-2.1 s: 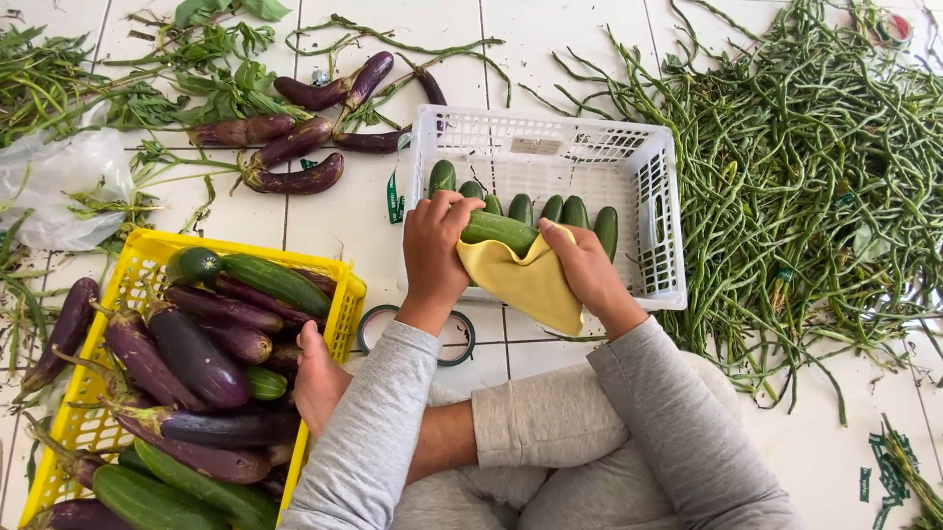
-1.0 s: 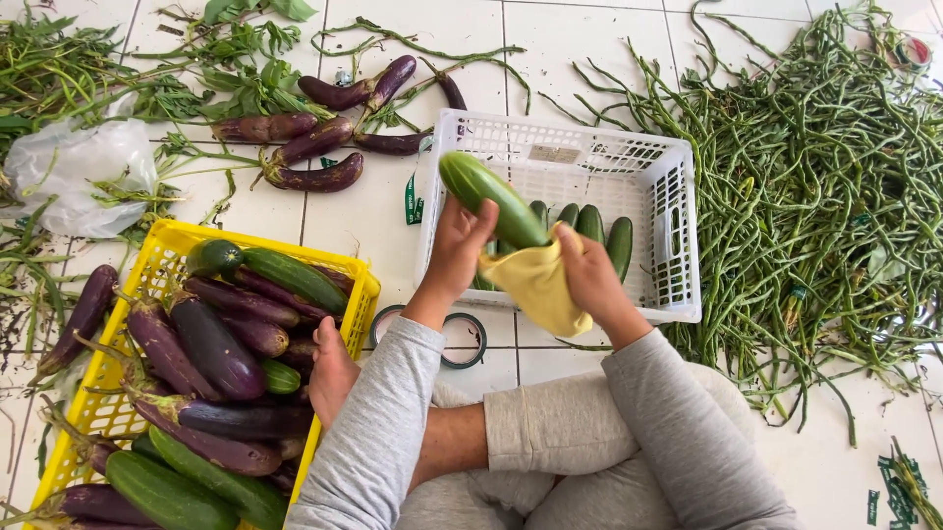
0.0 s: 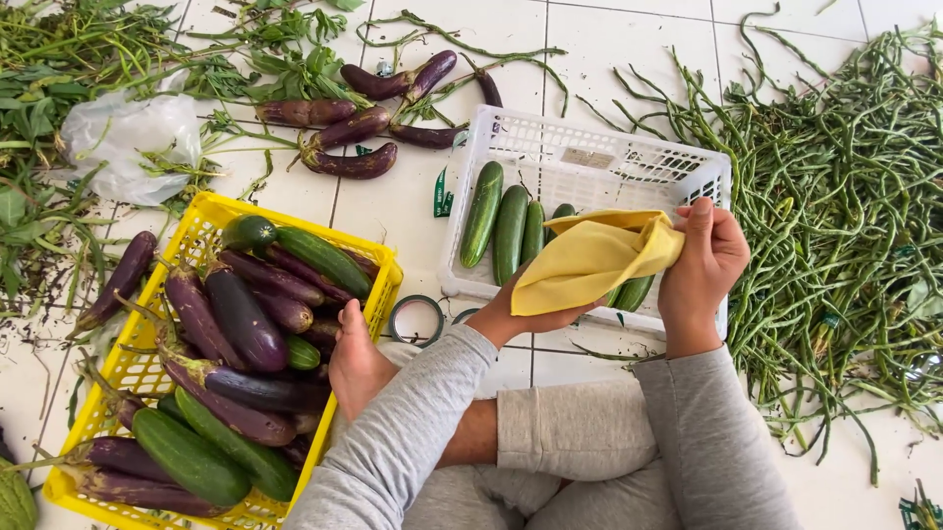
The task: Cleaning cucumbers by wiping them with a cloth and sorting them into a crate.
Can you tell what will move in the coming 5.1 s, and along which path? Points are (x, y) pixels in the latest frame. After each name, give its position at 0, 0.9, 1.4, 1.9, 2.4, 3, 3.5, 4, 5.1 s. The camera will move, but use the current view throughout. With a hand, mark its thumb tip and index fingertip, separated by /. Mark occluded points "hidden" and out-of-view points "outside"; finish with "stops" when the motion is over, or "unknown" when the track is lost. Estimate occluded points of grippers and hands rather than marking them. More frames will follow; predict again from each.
large green cucumber: (565, 223) (582, 258) (580, 261) (583, 274) (576, 283) (561, 278) (555, 298) (516, 196) (584, 244)
yellow cloth: (594, 259) (611, 236) (612, 251) (589, 246) (578, 251) (575, 260) (580, 221) (509, 250) (627, 226)
left hand: (611, 302)/(616, 264) (592, 281)/(583, 233) (586, 280)/(580, 239) (588, 304)/(587, 267) (573, 310)/(576, 276) (570, 296)/(556, 263) (574, 259)/(574, 231) (460, 202)/(495, 180) (504, 213)/(563, 208)
right hand: (706, 199)/(679, 216) (632, 222)/(626, 205) (654, 214)/(646, 215) (623, 226)/(636, 244) (621, 226)/(628, 246) (603, 226)/(598, 239) (613, 223)/(623, 186) (505, 292)/(531, 225) (682, 204)/(658, 222)

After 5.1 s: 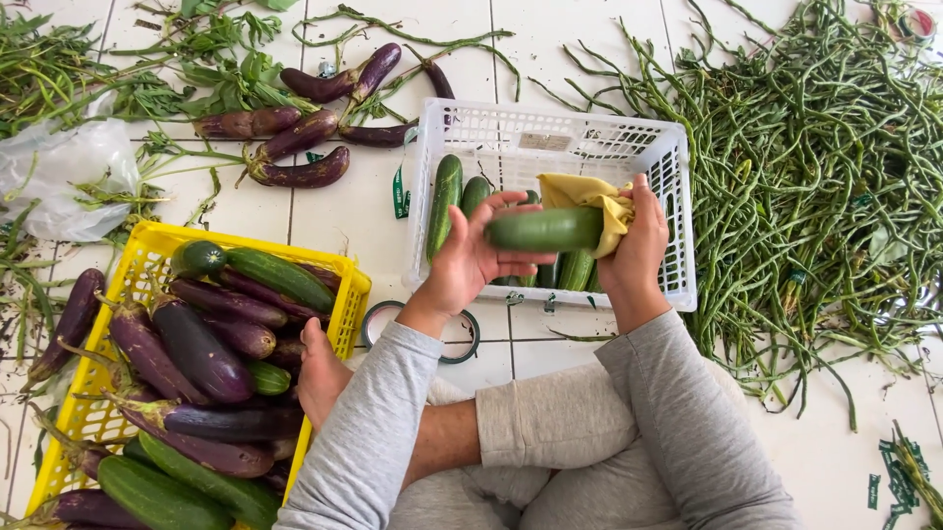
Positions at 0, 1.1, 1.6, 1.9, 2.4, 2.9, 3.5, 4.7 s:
large green cucumber: (548, 230) (461, 204) (542, 250) (536, 291) (547, 283) (543, 291) (537, 257) (534, 238)
yellow cloth: (592, 206) (530, 258) (579, 203) (573, 242) (569, 238) (571, 218) (537, 253) (525, 267)
left hand: (459, 207)/(523, 194) (441, 185)/(437, 185) (557, 268)/(545, 215) (557, 313)/(561, 277) (558, 314)/(560, 263) (530, 260)/(543, 214) (500, 242)/(538, 222) (507, 246)/(529, 268)
right hand: (645, 179)/(623, 199) (568, 206)/(553, 209) (614, 202)/(604, 169) (610, 209)/(603, 240) (594, 205)/(595, 226) (600, 199)/(593, 166) (550, 244)/(567, 173) (563, 250)/(574, 187)

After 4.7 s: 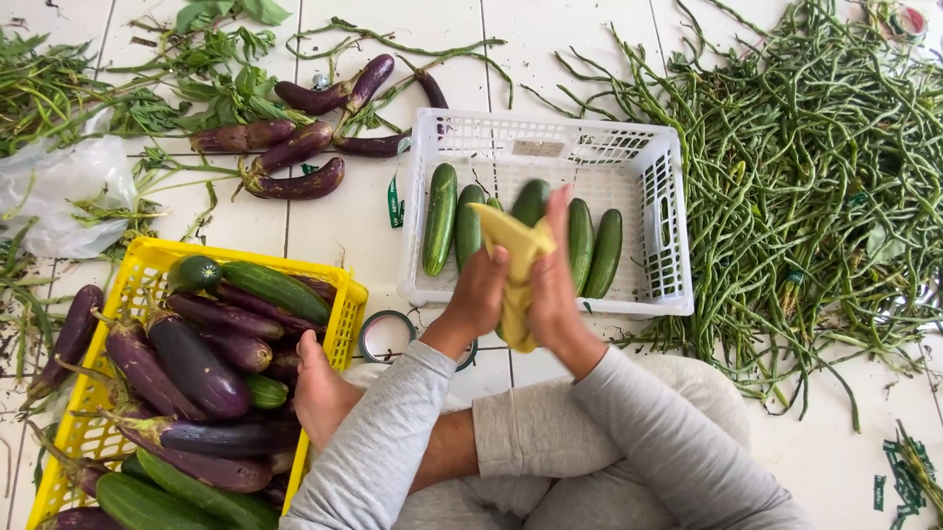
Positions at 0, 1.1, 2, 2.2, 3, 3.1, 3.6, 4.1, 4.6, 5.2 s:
large green cucumber: (525, 236) (474, 206) (553, 267) (546, 266) (558, 263) (553, 260) (541, 270) (564, 229) (488, 208) (489, 195)
yellow cloth: (516, 265) (553, 236) (590, 233) (585, 239) (589, 217) (582, 222) (573, 221) (567, 224) (551, 243) (515, 268)
left hand: (498, 244)/(522, 265) (522, 239)/(416, 159) (547, 295)/(538, 261) (536, 290)/(533, 258) (556, 300)/(547, 268) (546, 288)/(536, 262) (554, 305)/(552, 264) (550, 302)/(549, 250) (475, 211)/(477, 174) (497, 212)/(472, 173)
right hand: (552, 247)/(563, 182) (588, 188)/(569, 214) (604, 194)/(610, 204) (585, 206)/(589, 203) (629, 183)/(628, 192) (613, 181)/(610, 193) (594, 192)/(630, 164) (579, 196)/(632, 162) (558, 202)/(559, 200) (535, 232)/(523, 202)

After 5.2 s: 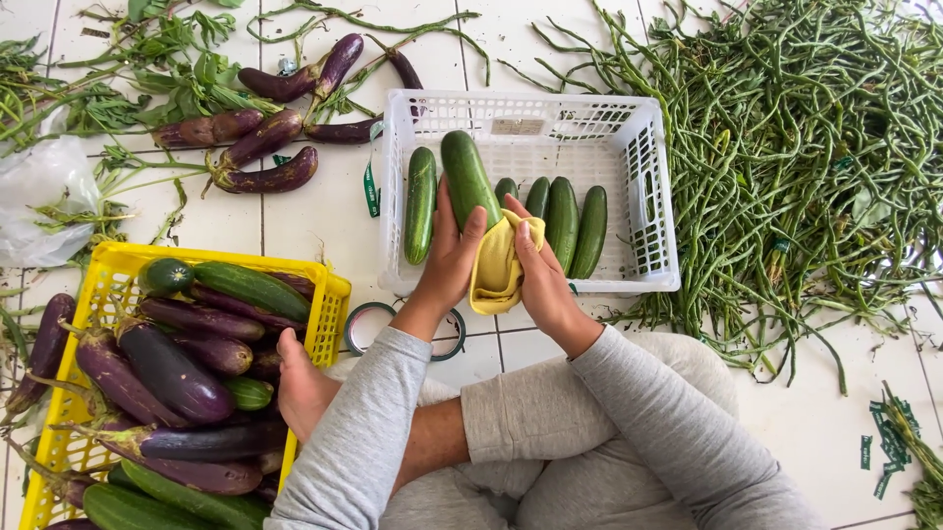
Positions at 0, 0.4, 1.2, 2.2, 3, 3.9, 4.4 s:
large green cucumber: (471, 188) (518, 233) (541, 271) (540, 240) (526, 248) (514, 228) (483, 222)
yellow cloth: (501, 262) (549, 251) (561, 234) (599, 187) (566, 212) (569, 196) (501, 200)
left hand: (480, 206)/(453, 166) (535, 250)/(511, 190) (566, 302)/(550, 248) (531, 261)/(541, 205) (517, 277)/(519, 226) (527, 255)/(508, 203) (505, 232)/(491, 210)
right hand: (519, 225)/(506, 195) (575, 207)/(551, 179) (558, 201)/(546, 214) (657, 166)/(622, 166) (569, 175)/(571, 180) (590, 168)/(580, 179) (479, 280)/(496, 189)

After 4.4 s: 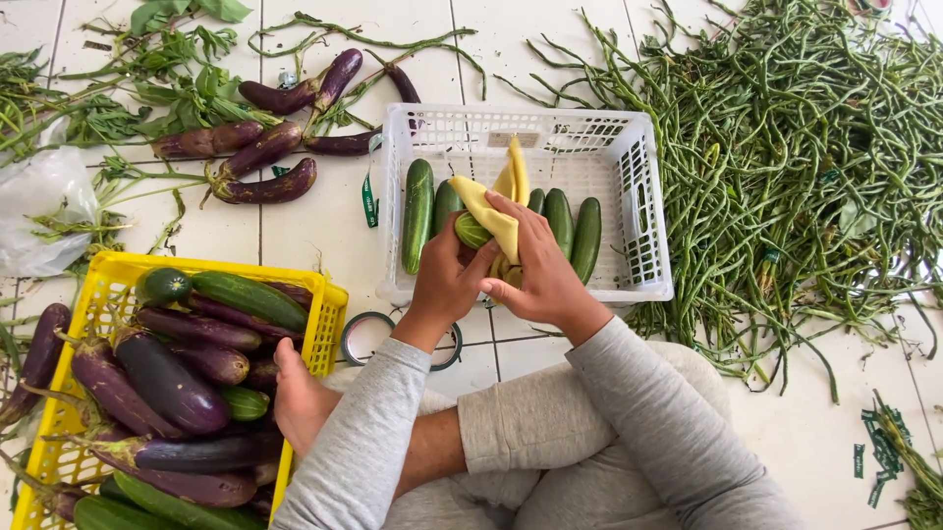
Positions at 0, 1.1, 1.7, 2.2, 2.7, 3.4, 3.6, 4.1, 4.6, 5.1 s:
large green cucumber: (477, 231) (461, 229) (518, 240) (530, 259) (527, 250) (527, 253) (524, 251) (534, 259) (493, 227) (480, 246)
yellow cloth: (495, 209) (498, 235) (612, 181) (579, 200) (587, 191) (586, 199) (586, 199) (600, 222) (543, 207) (540, 213)
left hand: (499, 240)/(485, 219) (467, 232)/(474, 218) (515, 255)/(502, 245) (531, 294)/(516, 247) (524, 286)/(511, 234) (531, 291)/(514, 263) (528, 287)/(511, 255) (534, 294)/(516, 290) (490, 224)/(485, 215) (499, 240)/(487, 229)
right hand: (474, 287)/(489, 199) (500, 270)/(504, 212) (608, 178)/(602, 191) (581, 188)/(582, 191) (586, 187)/(594, 183) (594, 180)/(592, 182) (598, 179)/(591, 178) (657, 182)/(632, 211) (568, 184)/(554, 168) (482, 288)/(490, 206)

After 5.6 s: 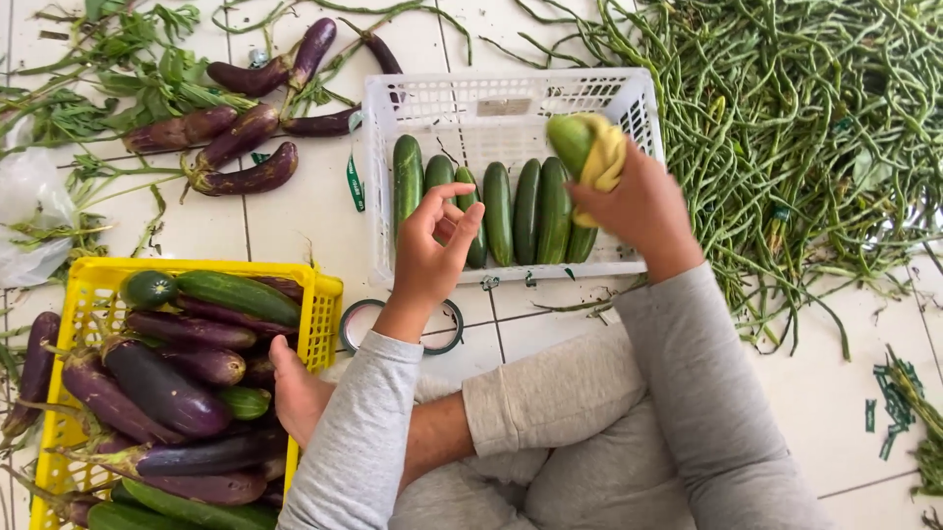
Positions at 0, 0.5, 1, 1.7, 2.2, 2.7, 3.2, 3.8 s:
large green cucumber: (576, 155) (608, 206) (613, 234) stops
yellow cloth: (603, 159) (628, 165) (630, 182) (482, 258) (546, 207) (534, 213) (437, 353) (461, 324)
left hand: (481, 209)/(476, 191) (520, 249)/(519, 232) (509, 264)/(504, 221) (492, 265)/(475, 265) (511, 279)/(497, 268) (476, 291)/(455, 257) (209, 528)/outside outside
right hand: (558, 194)/(596, 165) (619, 183)/(635, 172) (638, 219)/(642, 165) (504, 276)/(496, 264) (556, 214)/(557, 190) (538, 217)/(538, 203) (482, 370)/(442, 341) (504, 337)/(470, 309)

